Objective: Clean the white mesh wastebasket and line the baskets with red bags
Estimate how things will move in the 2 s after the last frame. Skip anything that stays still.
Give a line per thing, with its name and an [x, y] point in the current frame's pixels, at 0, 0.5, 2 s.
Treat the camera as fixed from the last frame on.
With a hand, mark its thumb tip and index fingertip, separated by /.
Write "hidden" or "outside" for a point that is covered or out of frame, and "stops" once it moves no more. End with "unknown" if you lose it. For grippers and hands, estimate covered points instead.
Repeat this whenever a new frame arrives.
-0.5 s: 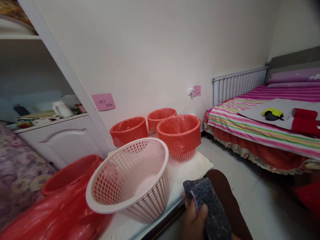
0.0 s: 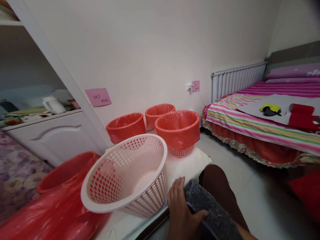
dark gray scrubbing cloth: [210, 210] [200, 212] [197, 198]
left hand: [204, 211]/[185, 180] [187, 203]/[181, 194] [193, 228]/[190, 201]

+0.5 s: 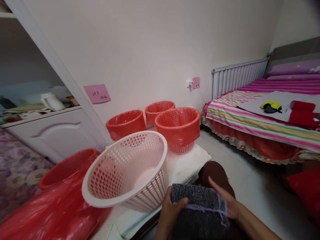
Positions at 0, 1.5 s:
dark gray scrubbing cloth: [199, 207] [197, 193]
left hand: [187, 198]/[181, 190] [192, 222]/[189, 197]
right hand: [208, 179]/[197, 195] [199, 192]/[195, 189]

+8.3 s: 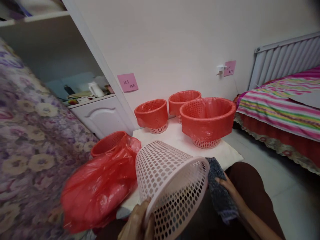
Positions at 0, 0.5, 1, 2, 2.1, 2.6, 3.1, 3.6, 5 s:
white mesh wastebasket: hidden [172, 183] [171, 183] [173, 172] [173, 176] [179, 169] [176, 175] [177, 169] [178, 164]
dark gray scrubbing cloth: [220, 190] [213, 170] [221, 194] [178, 211] [182, 189] [180, 197] [189, 179] [174, 208] [180, 203]
right hand: [217, 174]/[214, 164] [211, 167]/[210, 146] [217, 186]/[215, 172] [185, 216]/[169, 199] [196, 200]/[181, 186] [184, 198]/[177, 182] [197, 186]/[185, 173] [174, 218]/[162, 196] [178, 202]/[170, 185]

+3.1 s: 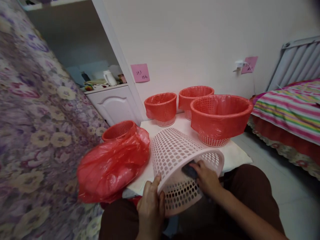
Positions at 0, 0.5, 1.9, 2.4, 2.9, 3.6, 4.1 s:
white mesh wastebasket: [182, 167] [184, 161] [184, 157] [184, 162] [188, 163] [187, 159] [184, 159]
dark gray scrubbing cloth: [193, 174] [177, 197] [182, 195] [196, 169] [181, 189] [179, 200] [189, 178]
left hand: [160, 190]/[160, 178] [162, 183]/[164, 170] [167, 188]/[162, 174] [164, 187]/[162, 172] [162, 186]/[159, 171] [165, 190]/[161, 178] [169, 188]/[163, 176]
right hand: [201, 182]/[189, 168] [176, 207]/[166, 185] [181, 193]/[174, 177] [205, 181]/[196, 165] [191, 200]/[178, 182] [182, 200]/[173, 181] [196, 187]/[187, 171]

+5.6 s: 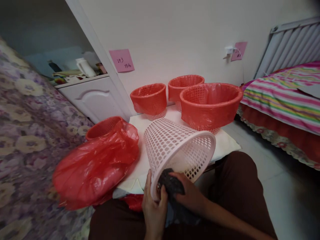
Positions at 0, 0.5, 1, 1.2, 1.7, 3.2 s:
white mesh wastebasket: hidden [178, 155] [178, 157] [179, 157] [179, 152] [181, 163]
dark gray scrubbing cloth: [174, 192] [194, 168] [187, 171] [189, 165] [169, 187] [168, 176]
right hand: [179, 194]/[171, 174] [203, 179]/[192, 161] [198, 183]/[185, 167] [196, 173]/[187, 157] [163, 169]/[158, 156] [158, 161]/[155, 152]

